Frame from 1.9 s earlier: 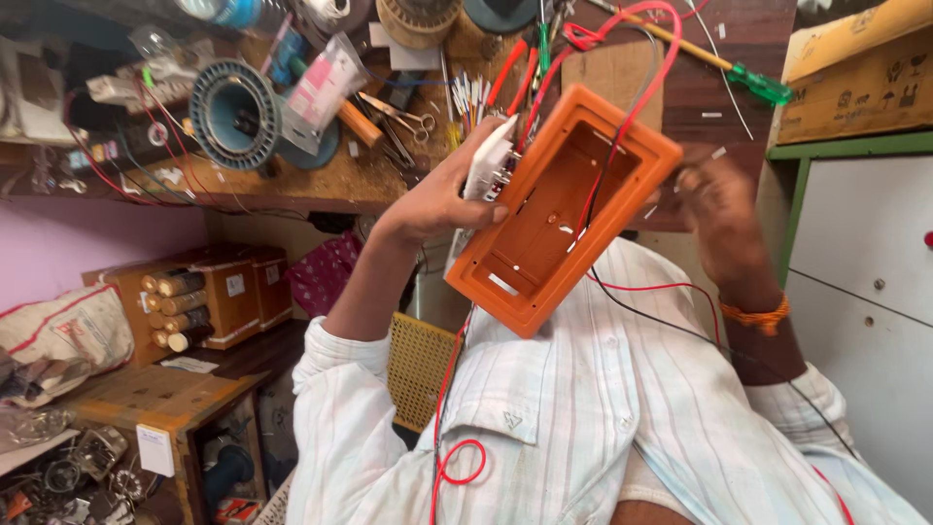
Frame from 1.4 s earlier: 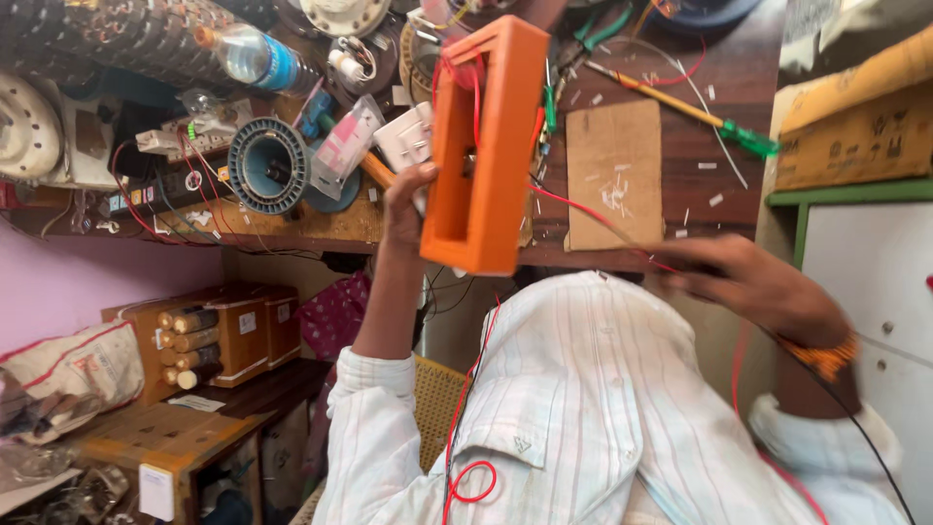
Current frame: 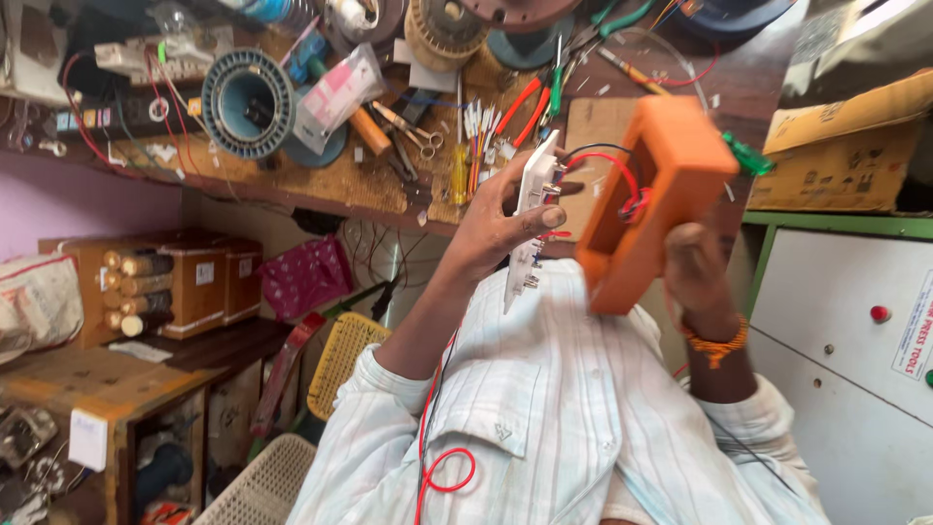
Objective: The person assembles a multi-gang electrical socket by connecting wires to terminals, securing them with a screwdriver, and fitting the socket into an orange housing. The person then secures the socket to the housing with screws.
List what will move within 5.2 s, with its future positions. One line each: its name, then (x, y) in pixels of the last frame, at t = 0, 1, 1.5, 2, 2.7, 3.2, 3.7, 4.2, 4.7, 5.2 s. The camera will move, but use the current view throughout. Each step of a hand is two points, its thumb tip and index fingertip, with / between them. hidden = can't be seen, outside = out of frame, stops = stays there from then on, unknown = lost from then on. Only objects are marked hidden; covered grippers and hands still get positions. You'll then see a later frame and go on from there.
orange socket housing: (656, 201) (645, 224) (642, 189) (622, 208) (606, 205) (618, 178) (633, 237) (608, 247) (598, 248) (590, 259)
white multi-gang socket panel: (532, 219) (601, 217) (601, 192) (595, 179) (597, 209) (617, 180) (628, 238) (597, 270) (582, 268) (577, 282)
long red wire: (620, 168) (691, 300) (677, 302) (664, 304) (667, 310) (669, 313) (692, 362) (673, 364) (679, 374) (668, 385)
long black wire: (598, 147) (731, 434) (744, 453) (756, 471) (735, 443) (721, 423) (773, 427) (739, 443) (735, 448) (715, 459)
left hand: (554, 219)/(559, 160) (601, 248)/(611, 162) (629, 181)/(605, 119) (590, 159)/(588, 141) (587, 135)/(575, 119) (543, 147)/(533, 144) (564, 196)/(565, 183) (551, 246)/(555, 207) (560, 224)/(563, 201) (546, 250)/(556, 214)
right hand: (702, 231)/(678, 176) (627, 216)/(670, 148) (647, 186)/(660, 127) (608, 250)/(625, 174) (629, 224)/(630, 193) (670, 228)/(712, 180) (698, 256)/(719, 215) (648, 307)/(670, 244) (639, 301)/(661, 245) (624, 314)/(647, 257)

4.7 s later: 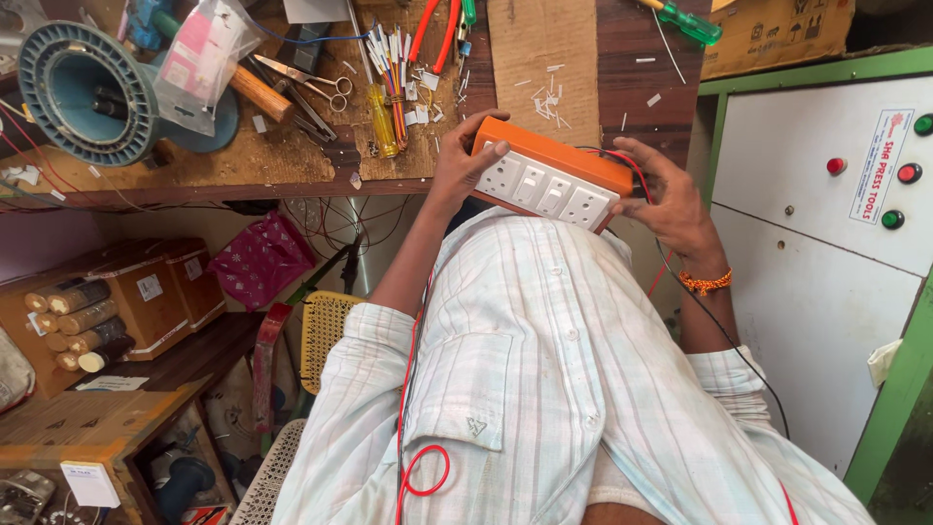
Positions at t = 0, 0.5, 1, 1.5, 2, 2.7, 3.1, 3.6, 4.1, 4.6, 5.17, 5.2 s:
orange socket housing: (554, 163) (550, 176) (560, 158) (554, 78) (524, 106) (542, 106) (556, 102) (533, 108) (524, 91) (547, 116) (536, 138) (538, 139)
white multi-gang socket panel: (542, 188) (542, 203) (541, 182) (554, 90) (519, 125) (540, 123) (557, 120) (535, 118) (522, 91) (546, 119) (531, 143) (533, 144)
long red wire: (659, 274) (656, 282) (624, 189) (630, 146) (611, 140) (678, 290) (671, 289) hidden hidden hidden (617, 129) (619, 130)
long black wire: (722, 332) (705, 345) (695, 334) (691, 323) (679, 297) (698, 303) (698, 298) (705, 296) (703, 284) (700, 271) (683, 273) (684, 275)
left hand: (508, 146)/(506, 118) (500, 179)/(502, 135) (531, 148)/(538, 83) (521, 127)/(488, 53) (481, 116)/(490, 93) (521, 105)/(518, 62) (535, 105)/(527, 65) (528, 146)/(495, 64) (520, 115)/(489, 78) (479, 110)/(450, 35) (488, 111)/(477, 68) (489, 112)/(478, 69)
right hand: (607, 210)/(619, 144) (594, 226)/(607, 160) (587, 221)/(594, 172) (597, 156)/(599, 120) (596, 161)/(580, 123) (591, 142)/(598, 113) (590, 143)/(599, 106) (569, 129)/(578, 105) (577, 141)/(584, 111) (608, 143)/(608, 112) (594, 145)/(595, 121) (595, 147)/(597, 121)

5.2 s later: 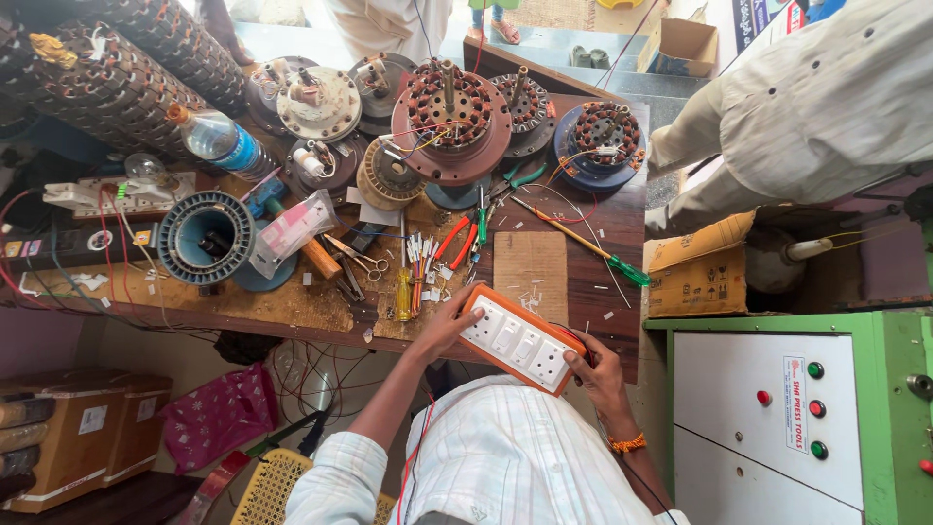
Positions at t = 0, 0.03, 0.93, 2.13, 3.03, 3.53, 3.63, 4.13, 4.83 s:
orange socket housing: (520, 338) (522, 340) (536, 330) (546, 330) (560, 315) stops
white multi-gang socket panel: (516, 341) (518, 343) (533, 334) (546, 330) (561, 317) stops
long red wire: (580, 338) (582, 339) (614, 425) (729, 302) (651, 430) stops
long black wire: (641, 478) (643, 481) hidden hidden (693, 415) (613, 496) stops
left hand: (485, 312)/(481, 282) (486, 313)/(482, 283) (501, 311)/(494, 278) (518, 305)/(502, 272) (532, 309)/(504, 280) (437, 269)/(433, 266) (438, 279)/(435, 274) (439, 361)/(438, 357) (505, 343)/(508, 327)
right hand: (565, 352)/(568, 336) (566, 354)/(569, 336) (576, 354)/(579, 321) (729, 322)/(723, 289) (642, 380)/(634, 373) (743, 330)/(731, 322) (679, 300)/(667, 289) (456, 270)/(449, 262) (550, 250)/(548, 243)

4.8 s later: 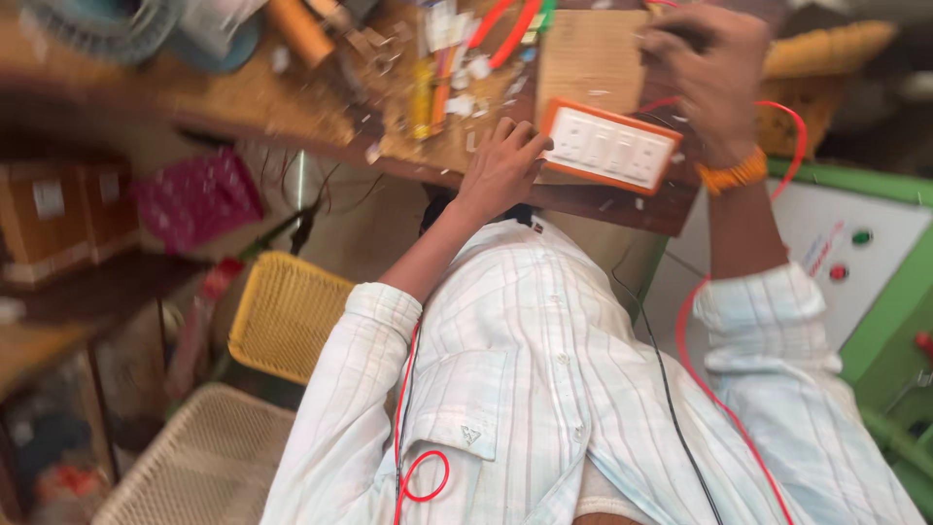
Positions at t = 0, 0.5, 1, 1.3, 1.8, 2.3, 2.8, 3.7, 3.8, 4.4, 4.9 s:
orange socket housing: (609, 147) (592, 150) (585, 144) (577, 150) (573, 154) (582, 152) stops
white multi-gang socket panel: (611, 149) (596, 152) (590, 146) (580, 152) (577, 155) (585, 154) stops
left hand: (537, 167)/(546, 147) (566, 173)/(594, 129) (559, 166)/(584, 125) (550, 172)/(572, 130) (549, 179)/(566, 134) (555, 177)/(575, 132) (559, 176)/(579, 133) stops
right hand: (643, 47)/(644, 35) (659, 274)/(655, 269) (658, 176)/(651, 173) (636, 150)/(639, 145) (628, 140)/(630, 131) (624, 140)/(631, 139) (627, 144)/(635, 124) (637, 139)/(643, 131) stops

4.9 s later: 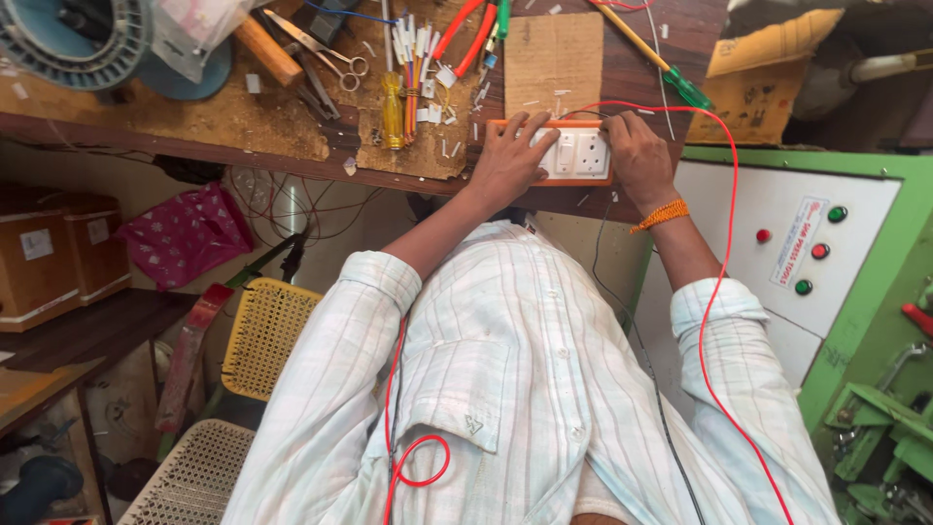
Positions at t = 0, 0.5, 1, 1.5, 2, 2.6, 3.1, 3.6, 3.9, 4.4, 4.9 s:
orange socket housing: (554, 152) (558, 149) (559, 146) (560, 142) (551, 143) (551, 143) (551, 143) (551, 143) (551, 143) (549, 151) (572, 142)
left hand: (541, 177)/(554, 133) (545, 173)/(559, 128) (548, 166)/(564, 121) (539, 163)/(553, 121) (426, 86)/(419, 62) (429, 69)/(429, 50) (451, 75)/(462, 52) (494, 154)/(497, 129) (498, 156)/(500, 128) (507, 196)/(503, 127) (516, 161)/(510, 90)
right hand: (601, 135)/(607, 129) (604, 129)/(608, 121) (601, 126)/(607, 118) (592, 110)/(609, 111) (598, 150)/(608, 161) (598, 157)/(605, 164) (565, 152)/(566, 158) (511, 156)/(511, 146) (514, 162)/(518, 152) (544, 173)/(545, 164) (543, 176)/(547, 169)

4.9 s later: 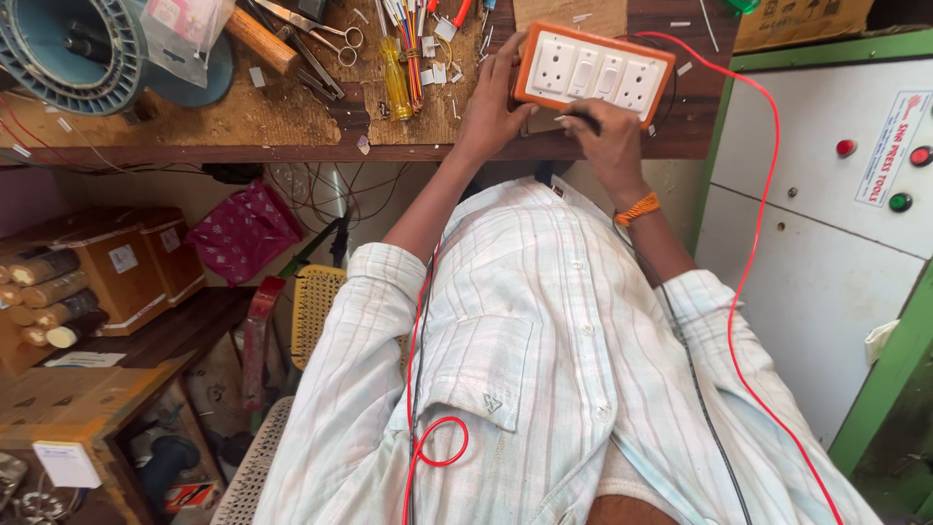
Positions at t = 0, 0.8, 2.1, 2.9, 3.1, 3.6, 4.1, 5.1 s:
orange socket housing: (595, 76) (607, 68) (598, 56) (595, 55) (595, 56) (597, 56) (599, 51) (591, 74)
white multi-gang socket panel: (595, 77) (606, 70) (598, 59) (595, 58) (595, 58) (597, 58) (599, 52) (591, 76)
left hand: (538, 109)/(520, 30) (551, 80)/(532, 45) (530, 63)/(518, 35) (526, 64)/(514, 35) (527, 63)/(515, 33) (527, 62)/(516, 33) (517, 61)/(514, 56) (426, 2)/outside
right hand: (568, 120)/(571, 111) (559, 96)/(567, 90) (551, 79)/(549, 69) (555, 79)/(549, 66) (554, 77)/(550, 68) (558, 78)/(551, 67) (559, 76)/(566, 73) (613, 114)/(624, 125)

